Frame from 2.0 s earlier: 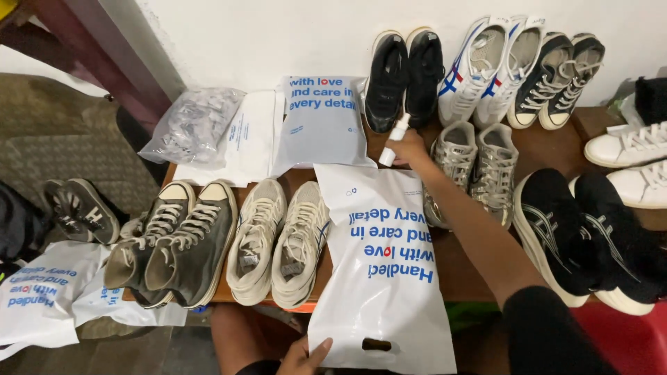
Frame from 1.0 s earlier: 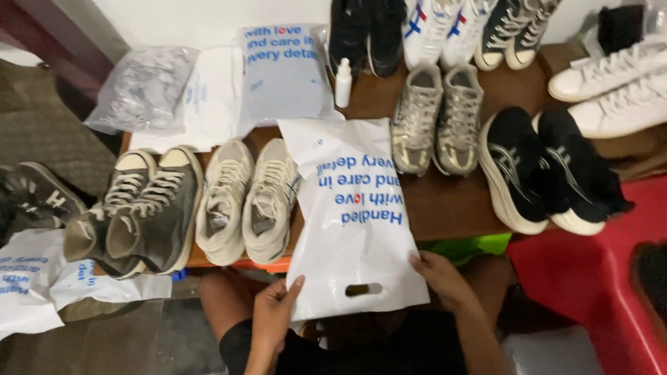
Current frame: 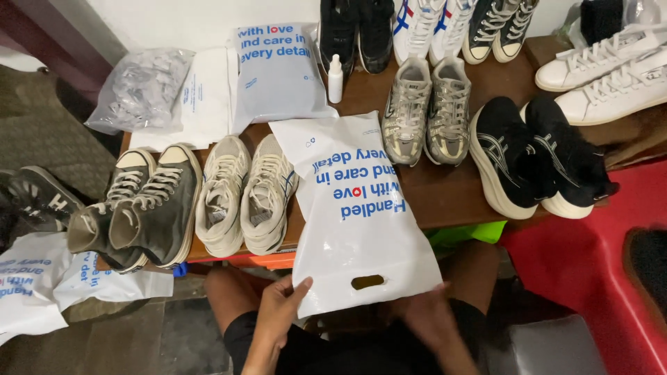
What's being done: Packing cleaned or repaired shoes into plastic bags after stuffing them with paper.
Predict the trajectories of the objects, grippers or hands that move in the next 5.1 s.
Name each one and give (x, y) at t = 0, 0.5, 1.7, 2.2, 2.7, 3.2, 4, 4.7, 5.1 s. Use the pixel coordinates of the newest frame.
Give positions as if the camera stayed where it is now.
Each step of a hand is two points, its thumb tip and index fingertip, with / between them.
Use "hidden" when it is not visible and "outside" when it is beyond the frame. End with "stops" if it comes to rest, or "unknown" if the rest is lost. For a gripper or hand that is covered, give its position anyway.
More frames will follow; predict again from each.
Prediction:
left hand: (310, 279)/(314, 274) (317, 281)/(322, 280) (312, 276)/(320, 279) (303, 277)/(310, 282) (312, 282)/(313, 288) (315, 283)/(320, 283) (331, 287)/(334, 287) (337, 284)/(335, 279) (327, 280)/(329, 281)
right hand: (444, 278)/(407, 269) (324, 283)/(322, 279) (326, 279)/(323, 279) (400, 269)/(395, 266) (445, 290)/(439, 250) (426, 259)/(419, 257) (437, 259)/(421, 256) (409, 267)/(404, 257) (410, 268)/(404, 262)

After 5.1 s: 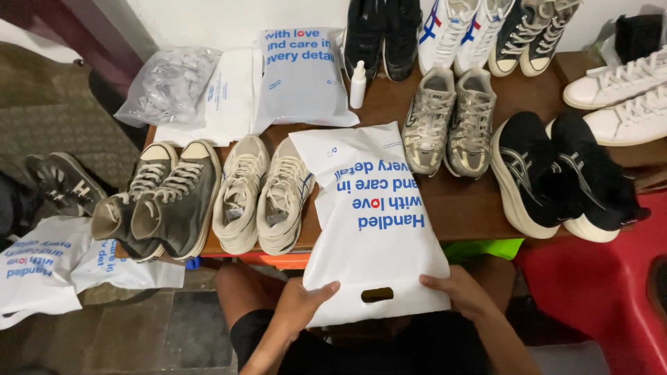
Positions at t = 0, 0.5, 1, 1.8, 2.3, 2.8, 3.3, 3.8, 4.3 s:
filled white printed plastic bag: (370, 222) (370, 221) (376, 226) (282, 229) (252, 222) stops
pair of cream sneakers with blue stripes: (262, 195) (262, 195) (266, 194) (210, 85) (331, 132) (364, 174) (355, 186) (361, 189) (359, 193)
left hand: (338, 284)/(339, 285) (300, 272)/(305, 271) (270, 205)/(251, 213) (199, 112)/(186, 126) (322, 153)/(305, 156) (370, 188)/(362, 194) (364, 196)/(356, 202) (378, 200)/(357, 205) (298, 196)/(303, 186)
right hand: (421, 280)/(415, 272) (434, 276)/(428, 270) (399, 206)/(403, 179) (314, 205)/(325, 178) (333, 222)/(332, 209) (462, 177)/(463, 165) (416, 174)/(404, 157) (416, 175)/(409, 156) (350, 204)/(358, 206)

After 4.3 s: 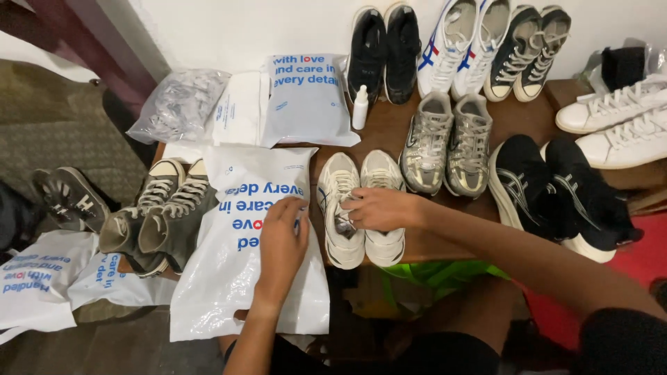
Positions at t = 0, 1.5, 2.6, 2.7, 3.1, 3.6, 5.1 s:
stack of flat white plastic bags: (238, 110) (238, 110) (218, 97) (219, 98) (230, 103) (211, 91) (209, 95)
left hand: (304, 210)/(308, 201) (269, 160)/(258, 152) (198, 116)/(193, 107) (194, 116)/(190, 108) (218, 121)/(210, 110) (220, 100)/(189, 82) (188, 103)/(201, 80)
right hand: (353, 218)/(361, 221) (346, 162)/(361, 159) (256, 100)/(259, 98) (251, 106)/(257, 104) (249, 99)/(262, 95) (212, 74)/(209, 75) (232, 96)/(234, 94)

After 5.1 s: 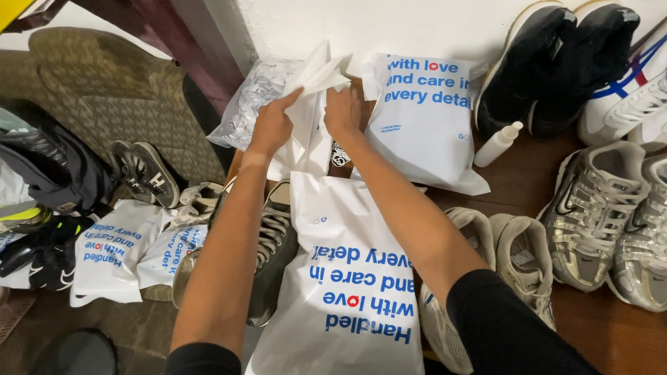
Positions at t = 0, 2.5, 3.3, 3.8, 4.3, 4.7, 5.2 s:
stack of flat white plastic bags: (310, 109) (429, 243) stops

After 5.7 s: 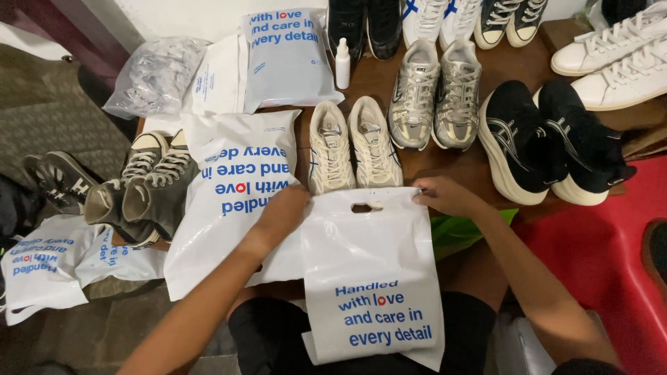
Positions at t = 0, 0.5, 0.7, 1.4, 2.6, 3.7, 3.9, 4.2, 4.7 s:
white printed plastic bag with handle cutout: (373, 274) (377, 266) (380, 266) (396, 253) (383, 248) (380, 255) (381, 252) (376, 240) (378, 243)
left hand: (305, 205)/(307, 203) (306, 187)/(312, 190) (303, 191)/(310, 189) (311, 199)/(321, 196) (308, 201)/(310, 200) (314, 190)/(320, 185) (323, 181)/(325, 183) (310, 176)/(311, 176) (319, 170)/(321, 170)
right hand: (416, 199)/(411, 196) (410, 182)/(412, 184) (415, 180)/(414, 179) (417, 164)/(415, 165) (416, 165)/(415, 166) (418, 181)/(414, 172) (410, 170)/(409, 168) (416, 160)/(413, 161) (412, 166)/(411, 162)

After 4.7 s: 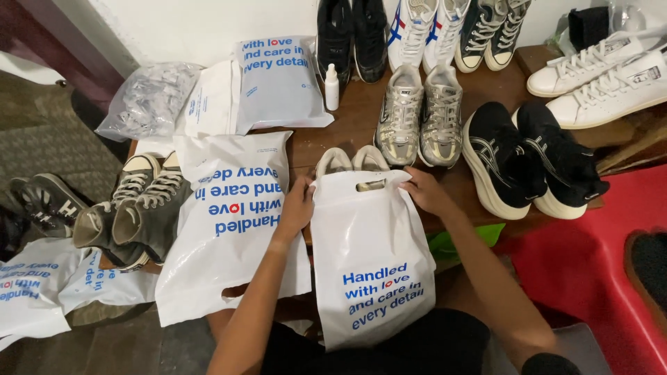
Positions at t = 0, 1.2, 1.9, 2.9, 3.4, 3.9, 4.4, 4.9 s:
white printed plastic bag with handle cutout: (371, 257) (353, 214) (353, 188) (352, 189) (356, 193) (360, 188) (360, 186) (360, 193)
left hand: (312, 186)/(314, 187) (276, 136)/(279, 141) (272, 75)/(287, 85) (290, 117)/(286, 114) (288, 130)/(281, 117) (290, 129)/(285, 118) (289, 128)/(279, 114) (287, 129)/(276, 115)
right hand: (402, 181)/(401, 177) (448, 143)/(438, 140) (394, 84)/(392, 80) (391, 85)/(389, 80) (353, 77)/(349, 61) (292, 130)/(291, 120) (298, 127)/(297, 121) (362, 120)/(362, 109)

